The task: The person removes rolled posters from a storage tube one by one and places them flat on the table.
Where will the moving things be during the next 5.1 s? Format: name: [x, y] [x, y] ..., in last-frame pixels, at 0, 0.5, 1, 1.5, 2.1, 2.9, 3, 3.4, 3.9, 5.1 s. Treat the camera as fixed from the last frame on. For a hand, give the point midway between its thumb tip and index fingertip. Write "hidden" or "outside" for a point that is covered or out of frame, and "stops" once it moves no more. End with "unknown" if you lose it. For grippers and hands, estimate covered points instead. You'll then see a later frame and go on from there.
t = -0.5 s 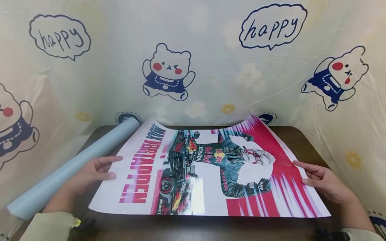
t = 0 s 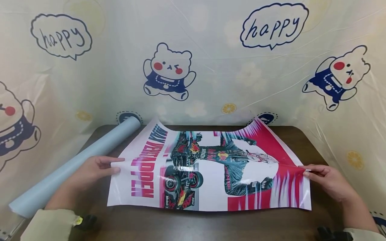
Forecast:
Max Verstappen racing poster: [208, 154] [207, 158] [206, 161] [207, 161] [207, 161] [204, 163] [205, 163] [205, 165] [205, 165] [206, 161]
left hand: [117, 165] [120, 168] [121, 173] [119, 171] [141, 140] [132, 142] [133, 141] [132, 139] [129, 138] [127, 143]
right hand: [296, 171] [290, 177] [284, 183] [282, 183] [259, 148] [266, 142] [268, 140] [274, 143] [273, 145] [272, 150]

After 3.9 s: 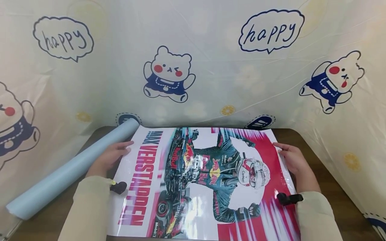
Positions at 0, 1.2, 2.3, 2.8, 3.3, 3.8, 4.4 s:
left hand: [127, 145] [125, 150] [128, 147] [128, 146] [132, 140] [137, 134] [146, 125]

